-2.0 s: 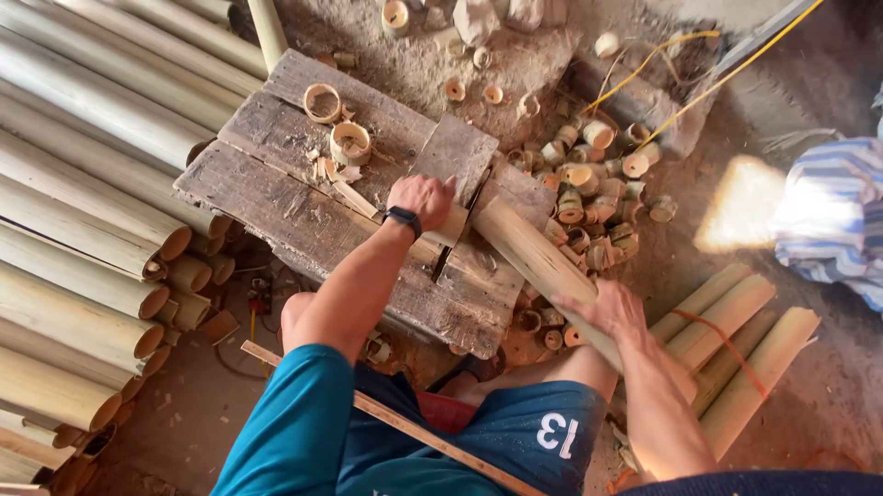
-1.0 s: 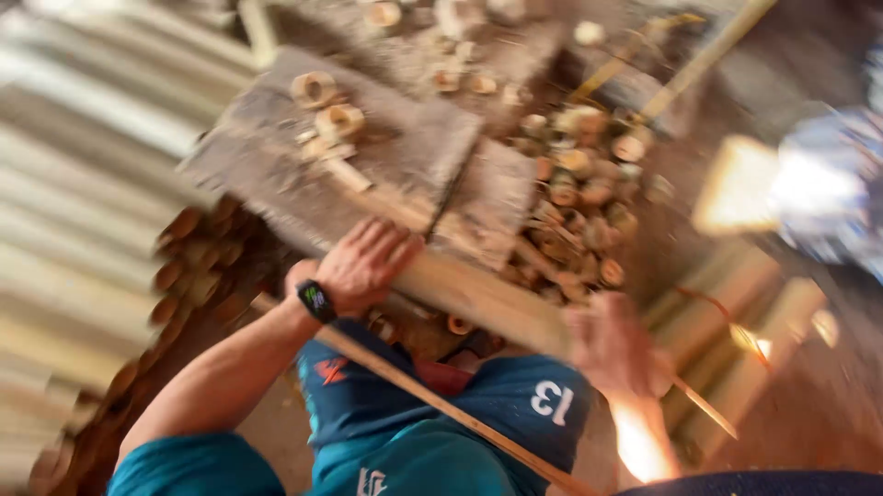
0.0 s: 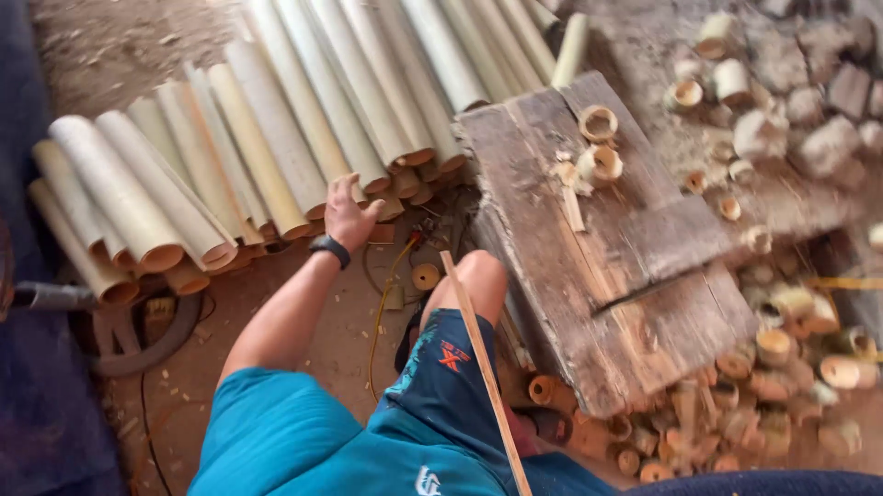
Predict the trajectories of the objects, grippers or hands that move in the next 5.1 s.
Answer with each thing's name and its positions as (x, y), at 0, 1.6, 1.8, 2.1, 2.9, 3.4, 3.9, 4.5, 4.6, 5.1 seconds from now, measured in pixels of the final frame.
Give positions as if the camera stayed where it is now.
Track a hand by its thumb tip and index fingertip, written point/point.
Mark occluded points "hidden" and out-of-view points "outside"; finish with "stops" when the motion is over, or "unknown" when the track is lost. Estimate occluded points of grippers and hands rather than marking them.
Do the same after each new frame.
yellow-green bamboo tube: hidden outside outside outside (661, 421) (647, 440) (669, 447) (695, 420) (694, 413) (684, 411)
short thin bamboo stick: hidden outside outside outside outside (683, 466) (691, 445) (717, 416) (719, 410) hidden
long thin bamboo stick: (490, 379) (490, 379) outside (479, 454) stops
right hand: (821, 417)/(824, 420) outside outside outside outside (676, 471)/(695, 458) outside/(729, 483) (690, 472)/(741, 442) (695, 473)/(741, 450) (683, 475)/(735, 455)

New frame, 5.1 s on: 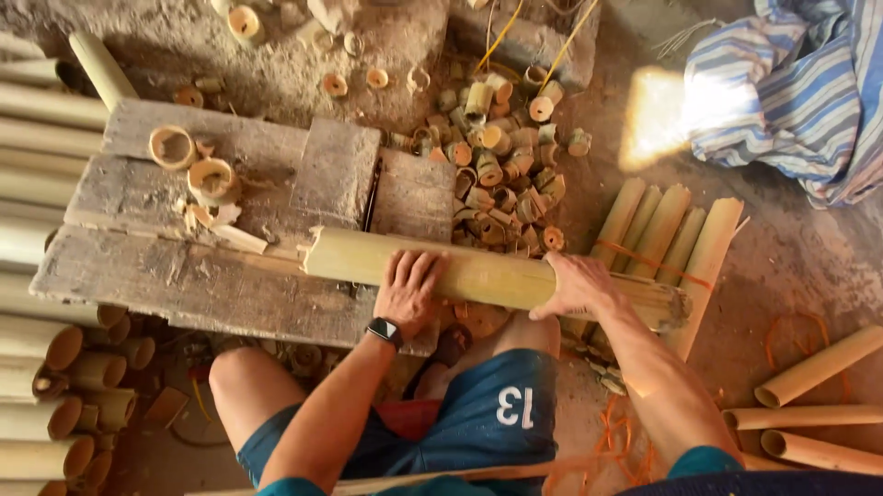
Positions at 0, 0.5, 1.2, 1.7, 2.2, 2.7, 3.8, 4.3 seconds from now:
yellow-green bamboo tube: (494, 280) (485, 284) (475, 274) (510, 264) (507, 255) (509, 283) (548, 342) (519, 275)
short thin bamboo stick: hidden hidden (505, 252) hidden hidden hidden hidden (542, 251)
left hand: (447, 298)/(443, 250) (441, 298)/(444, 257) (458, 295)/(446, 231) (458, 284)/(455, 226) (452, 274)/(451, 221) (456, 306)/(459, 242) (480, 349)/(485, 303) (448, 294)/(454, 239)
right hand: (535, 318)/(551, 261) (529, 320)/(538, 271) (522, 313)/(531, 253) (534, 301)/(551, 247) (532, 293)/(545, 244) (528, 323)/(545, 265) (572, 369)/(580, 316) (542, 309)/(551, 245)

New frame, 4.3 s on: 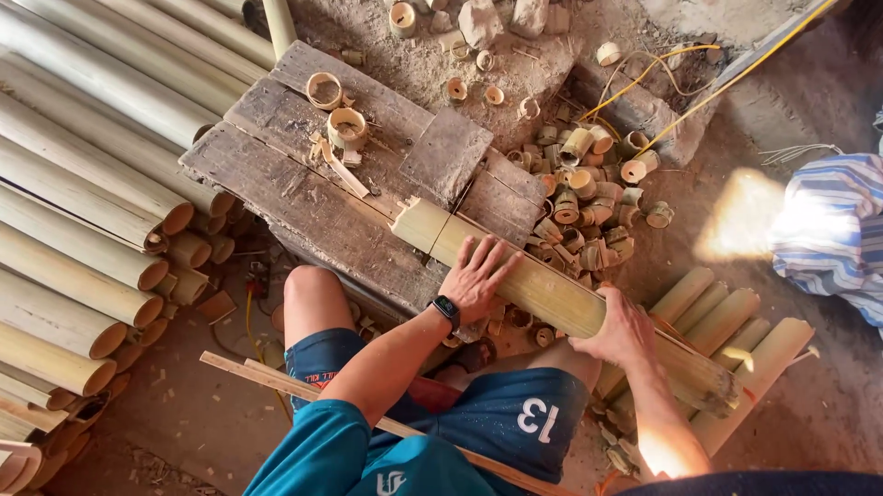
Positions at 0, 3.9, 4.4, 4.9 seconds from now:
yellow-green bamboo tube: (566, 304) (480, 367) (506, 341) (525, 328)
short thin bamboo stick: (593, 292) hidden (517, 336) (533, 330)
left hand: (492, 299)/(520, 250) (420, 309)/(407, 303) (440, 327)/(428, 320) (549, 327)/(545, 273)

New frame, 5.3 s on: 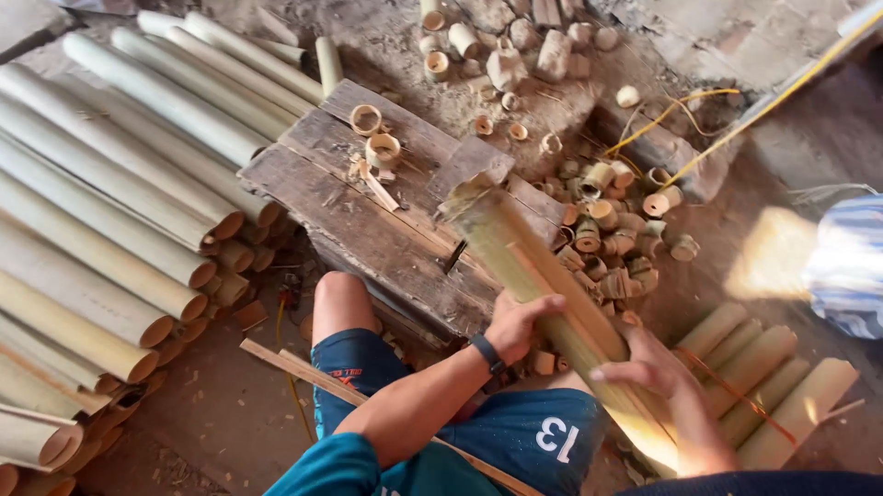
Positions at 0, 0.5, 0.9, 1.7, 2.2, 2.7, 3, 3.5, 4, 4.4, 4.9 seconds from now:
yellow-green bamboo tube: (577, 328) (559, 334) (552, 312) (553, 306) (560, 306) (560, 305) (564, 312) (570, 309) (571, 306) (568, 366) (658, 475)
short thin bamboo stick: (586, 338) (577, 320) (576, 303) (592, 306) (593, 302) (595, 306) (603, 317) (610, 309) (608, 335) (606, 356) hidden
short bamboo end piece: hidden hidden hidden hidden hidden hidden hidden hidden hidden (423, 314) (603, 248)
left hand: (563, 300)/(561, 280) (497, 328)/(494, 318) (443, 278)/(460, 231) (467, 215)/(457, 223) (474, 214)/(462, 226) (468, 223)/(461, 229) (462, 236)/(462, 226) (468, 230)/(466, 221) (479, 215)/(470, 223) (401, 320)/(440, 280) (561, 268)/(600, 238)
right hand: (600, 373)/(599, 322) (554, 365)/(581, 317) (561, 358)/(586, 307) (563, 343)/(597, 303) (561, 343)/(601, 300) (559, 341)/(597, 301) (558, 345)/(596, 306) (557, 339)/(598, 304) (556, 336)/(589, 304) (555, 403)/(572, 338) (636, 495)/(674, 468)

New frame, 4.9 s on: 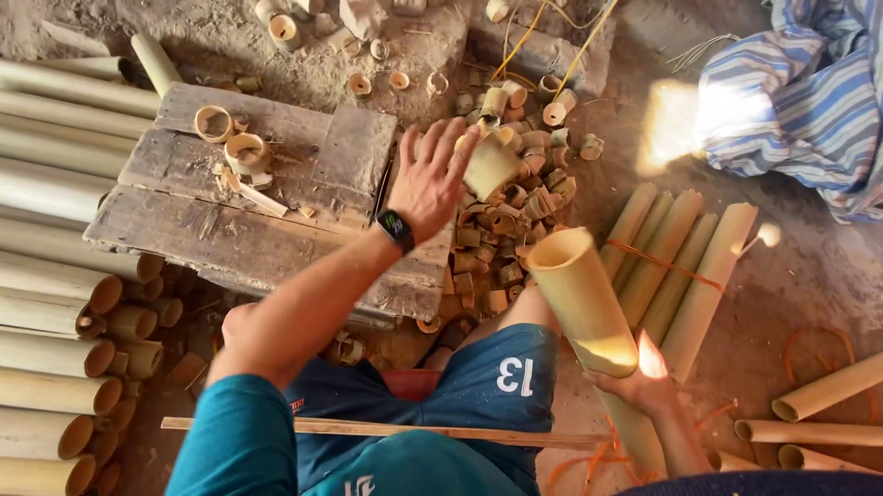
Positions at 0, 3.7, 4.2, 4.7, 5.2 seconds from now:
tan bamboo tube with a jagged end: (708, 292) (625, 330) (642, 324) (617, 484) (584, 282)
short thin bamboo stick: hidden (574, 465) (607, 376) (634, 426) outside
left hand: (460, 200)/(482, 156) (393, 443)/(387, 439) unknown
right hand: (590, 376)/(616, 339) (569, 469)/(570, 464) (578, 375)/(579, 384) outside outside/(729, 476)

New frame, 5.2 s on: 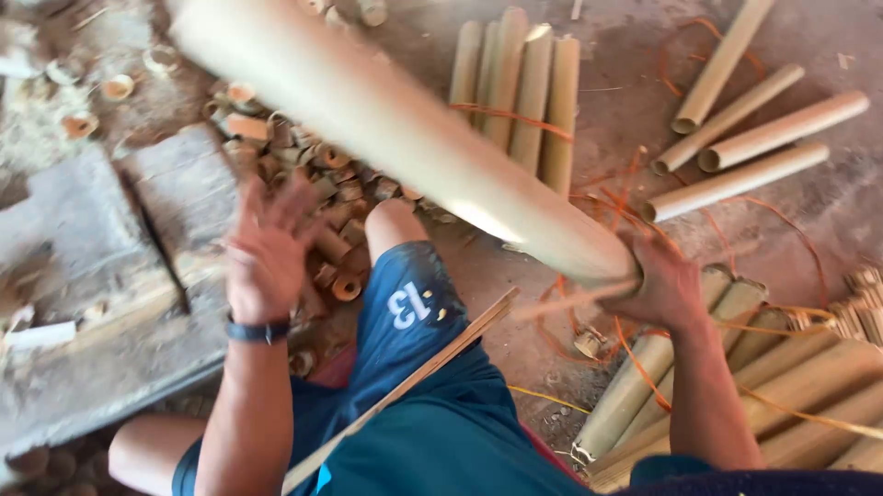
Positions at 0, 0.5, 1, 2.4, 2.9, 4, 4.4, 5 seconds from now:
tan bamboo tube with a jagged end: (407, 145) (280, 285) (290, 273) (332, 272) (331, 270) (321, 261) (346, 228) (350, 198)
short thin bamboo stick: (586, 296) (394, 339) (340, 347) stops
long thin bamboo stick: (386, 400) (386, 400) (399, 383) (431, 359) (386, 245) (393, 195) (428, 161) (444, 147)
left hand: (236, 251)/(262, 178) (89, 385)/(112, 357) (97, 399)/(108, 368) (136, 400)/(143, 368) (127, 408)/(138, 382) (187, 365)/(155, 365) (286, 271)/(255, 233) (302, 250)/(263, 209)
right hand: (601, 309)/(616, 234) (381, 354)/(358, 326) (375, 387)/(373, 372) (383, 374)/(379, 368) (344, 277)/(329, 268) (369, 267)/(328, 219) (393, 244)/(367, 190) (394, 217)/(374, 164)

